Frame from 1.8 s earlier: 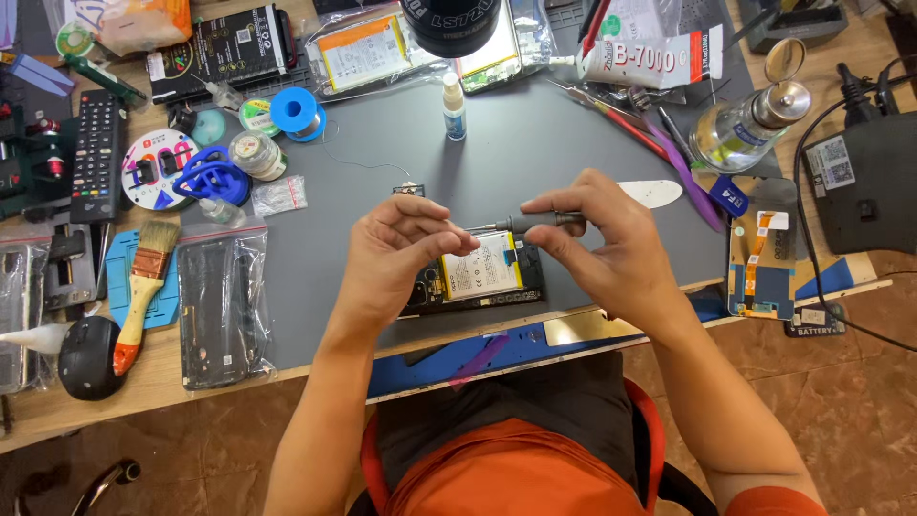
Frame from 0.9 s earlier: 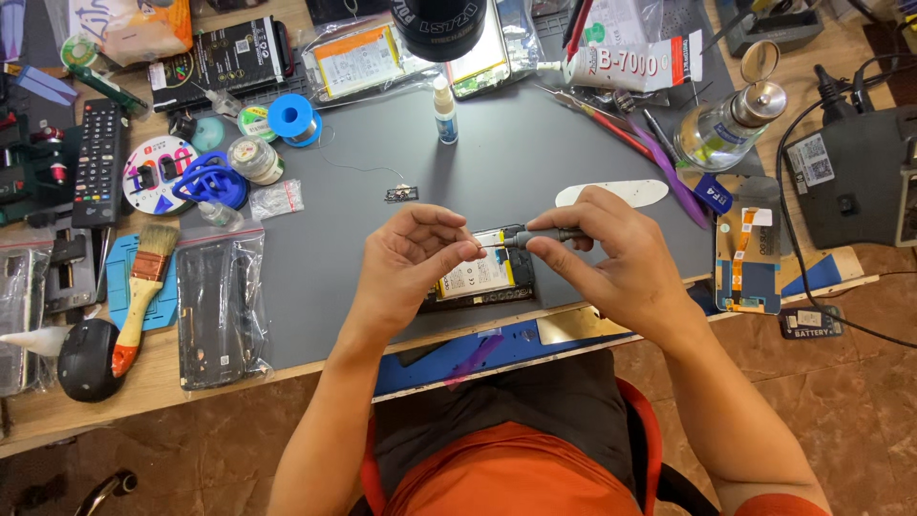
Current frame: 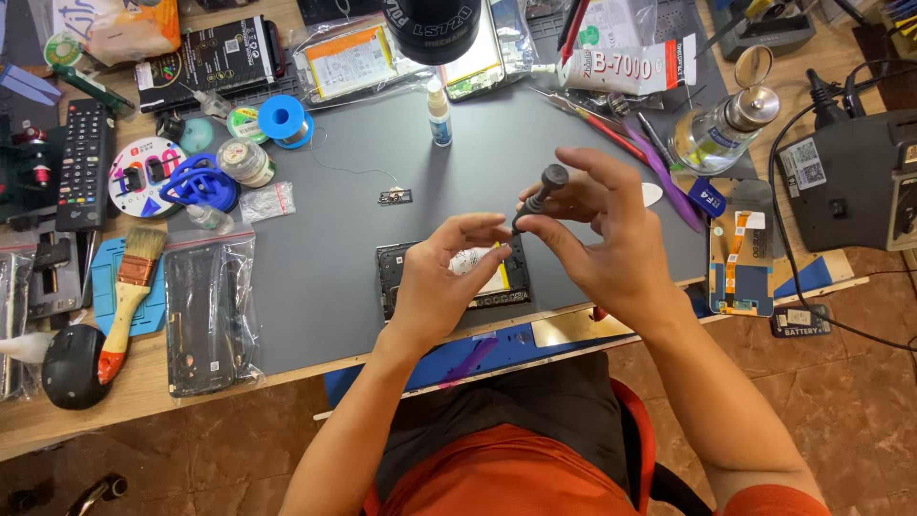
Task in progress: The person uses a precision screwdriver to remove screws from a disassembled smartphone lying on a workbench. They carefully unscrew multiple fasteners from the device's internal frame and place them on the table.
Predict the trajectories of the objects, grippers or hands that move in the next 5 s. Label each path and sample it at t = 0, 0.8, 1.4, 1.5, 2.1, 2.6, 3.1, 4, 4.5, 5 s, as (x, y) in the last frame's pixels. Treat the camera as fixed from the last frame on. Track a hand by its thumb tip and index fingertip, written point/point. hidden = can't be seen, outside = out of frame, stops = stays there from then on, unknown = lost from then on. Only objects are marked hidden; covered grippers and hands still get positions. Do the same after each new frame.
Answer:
gray precision screwdriver: (537, 198) (505, 207) (511, 215) (511, 215) (514, 211) (504, 211) (500, 216) (546, 232) (545, 241) (568, 233)
left hand: (507, 253)/(501, 219) (492, 273)/(493, 253) (400, 215)/(408, 200) (397, 217)/(405, 203) (379, 206)/(376, 202) (362, 201)/(357, 205) (459, 249)/(443, 235) (484, 270)/(473, 262) (493, 279)/(482, 270) (490, 285)/(505, 267)
right hand: (527, 220)/(566, 151) (503, 221)/(508, 188) (507, 224)/(511, 201) (506, 227)/(511, 197) (511, 222)/(518, 192) (497, 231)/(499, 189) (502, 234)/(499, 199) (532, 254)/(599, 206) (528, 276)/(598, 218) (556, 263)/(607, 217)

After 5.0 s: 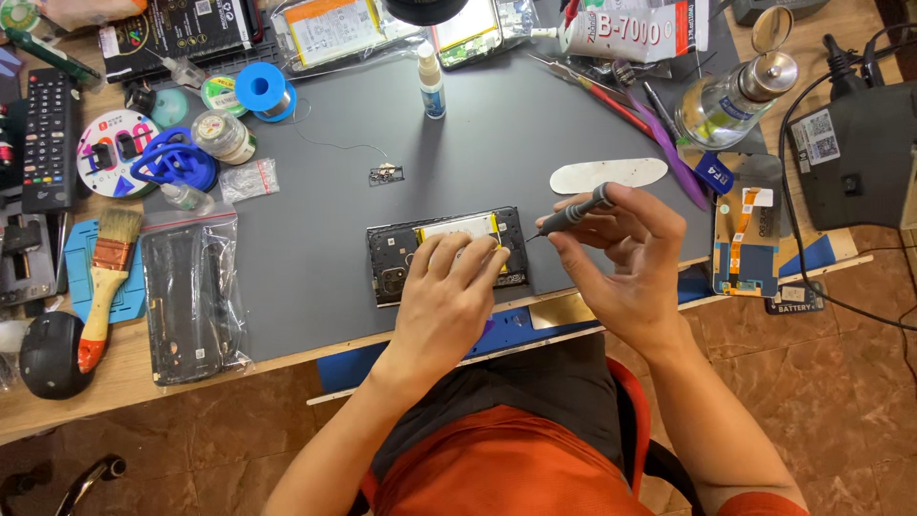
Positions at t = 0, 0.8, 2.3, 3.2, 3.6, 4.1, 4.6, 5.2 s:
gray precision screwdriver: (569, 215) (516, 211) (513, 227) (553, 184) stops
small black SIM tray: (385, 175) (385, 175) (385, 175) (385, 175) (392, 172) (356, 155) stops
left hand: (486, 269)/(502, 250) (512, 295)/(504, 249) (514, 296)/(502, 250) (357, 188)/(360, 182) (385, 183)/(380, 175) (371, 174)/(371, 172) (351, 183)/(359, 178) (375, 187)/(370, 189)
right hand: (556, 246)/(612, 197) (516, 236)/(528, 188) (508, 238)/(517, 215) (549, 206)/(577, 157) stops

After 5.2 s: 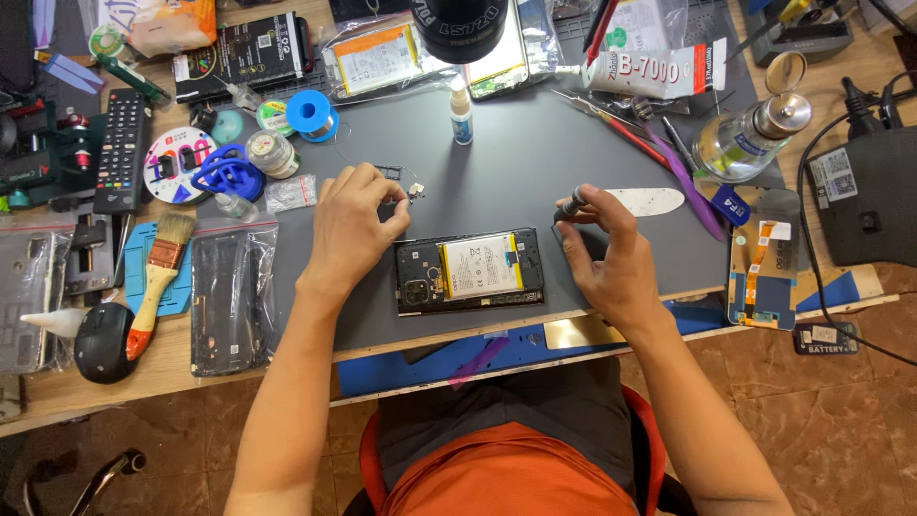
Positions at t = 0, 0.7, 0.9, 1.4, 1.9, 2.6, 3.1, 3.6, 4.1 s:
gray precision screwdriver: (569, 208) (555, 231) (550, 230) (556, 218) (550, 203) (532, 224) (536, 222) (536, 220) (574, 213)
left hand: (403, 202)/(398, 204) (484, 257)/(468, 246) (485, 257)/(472, 248) (499, 257)/(491, 233) (351, 209)/(347, 193) (358, 213)/(359, 201) (359, 211)/(362, 203) (358, 212)/(364, 203) (391, 200)/(390, 200)
right hand: (563, 232)/(590, 186) (537, 255)/(610, 207) (535, 254)/(599, 208) (540, 242)/(613, 187) (543, 226)/(572, 176) (534, 237)/(531, 211) (540, 231)/(545, 199) (541, 232)/(547, 202) (570, 229)/(594, 193)

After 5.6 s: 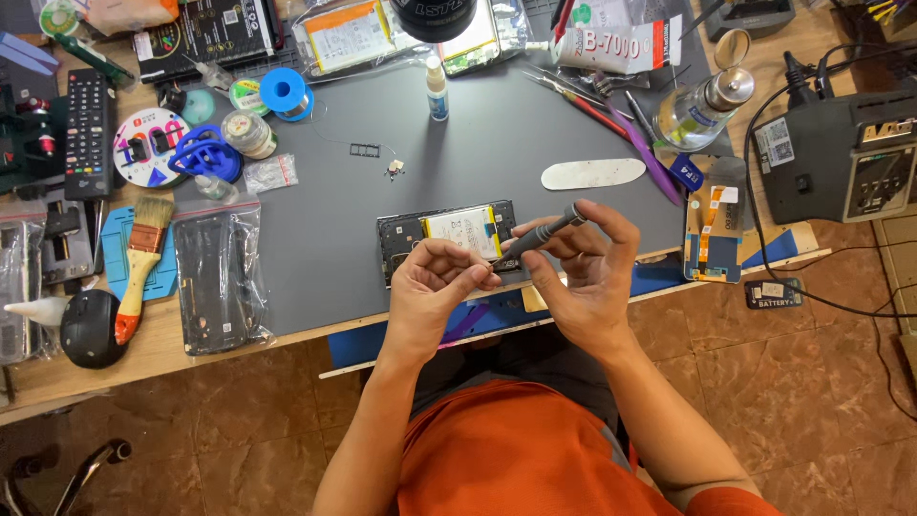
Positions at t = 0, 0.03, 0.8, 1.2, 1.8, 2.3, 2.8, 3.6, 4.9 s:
gray precision screwdriver: (539, 235) (537, 236) (545, 237) (547, 239) (518, 268) (532, 256) (522, 251) (537, 230) (546, 240)
left hand: (483, 270)/(465, 254) (483, 271)/(465, 254) (482, 265)/(468, 254) (483, 263)/(469, 254) (480, 262)/(467, 249) (487, 253)/(490, 242) (488, 251)/(493, 246) (490, 237)/(495, 236) (468, 241)/(481, 247)
right hand: (526, 259)/(588, 201) (524, 259)/(586, 202) (532, 257)/(601, 207) (532, 259)/(603, 211) (501, 261)/(493, 258) (492, 254)/(495, 258) (499, 251)/(506, 259) (521, 239)/(515, 241) (540, 235)/(562, 235)

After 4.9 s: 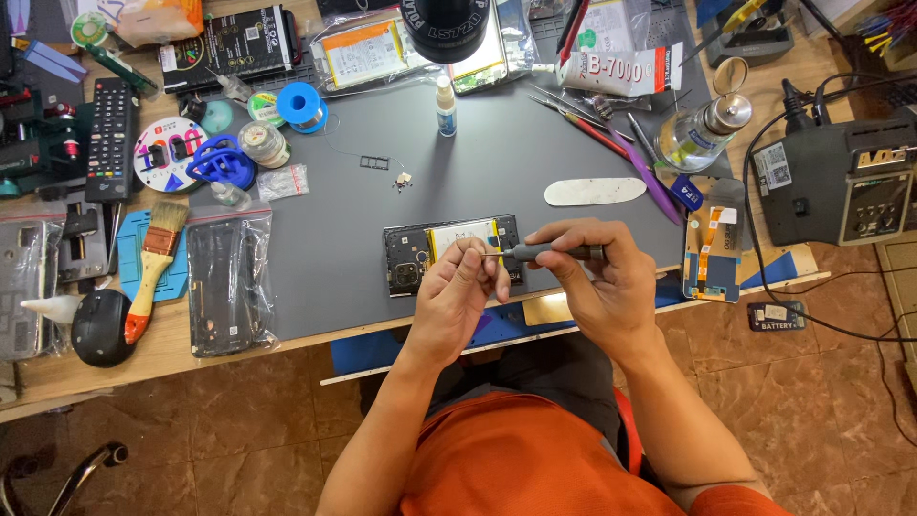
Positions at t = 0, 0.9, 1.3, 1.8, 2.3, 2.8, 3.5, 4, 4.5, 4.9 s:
gray precision screwdriver: (546, 252) (518, 241) (512, 248) (510, 253) (517, 247) (540, 243) (536, 230) (529, 224) (523, 232) (523, 240)
left hand: (471, 252)/(483, 258) (508, 266)/(504, 260) (494, 274)/(500, 263) (498, 277)/(499, 265) (499, 277)/(499, 261) (506, 266)/(504, 263) (511, 268)/(504, 242) (498, 264)/(500, 247) stops
right hand: (540, 247)/(562, 248) (516, 256)/(525, 204) (517, 264)/(514, 233) (513, 268)/(509, 240) (519, 264)/(522, 227) (528, 260)/(575, 213) (530, 247)/(556, 205) (527, 243)/(542, 199) (520, 248)/(529, 213) (531, 244)/(520, 223)

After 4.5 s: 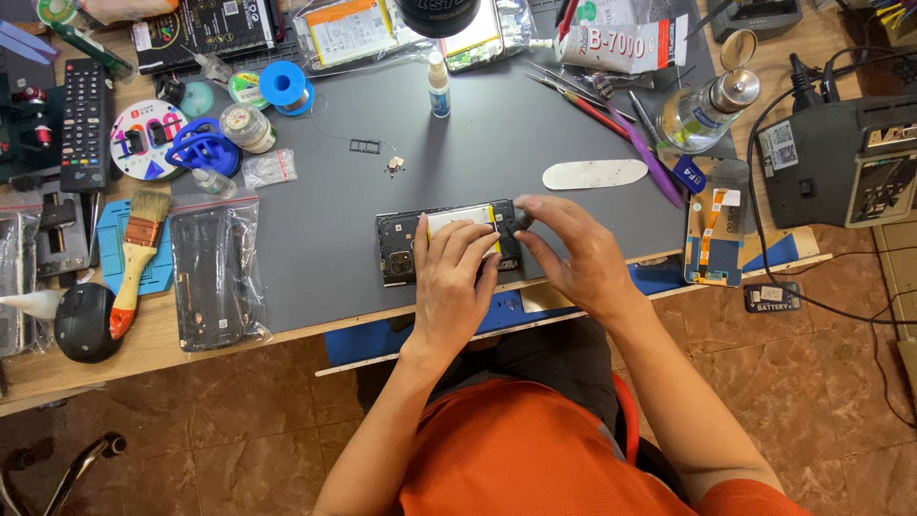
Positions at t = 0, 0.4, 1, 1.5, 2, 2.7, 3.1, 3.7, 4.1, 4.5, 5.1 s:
gray precision screwdriver: (521, 219) (522, 227) (526, 224) (526, 225) (568, 202) (557, 217) (549, 220) (533, 200) (521, 206) stops
left hand: (495, 252)/(497, 235) (497, 253)/(497, 237) (479, 243)/(486, 227) (386, 173)/(383, 168) (387, 182)/(376, 180) (476, 223)/(477, 218) (484, 226)/(481, 215) (440, 221)/(437, 207) (373, 209)/(372, 198) (355, 185)/(358, 177) (383, 170)/(387, 165)
right hand: (518, 236)/(528, 199) (529, 232)/(519, 210) (534, 232)/(527, 203) (527, 233)/(531, 206) (566, 220)/(582, 181) (536, 234)/(617, 195) (533, 239)/(609, 205) (529, 223)/(546, 179) (523, 224)/(532, 187) (532, 216)/(524, 187) (529, 217)/(528, 186)

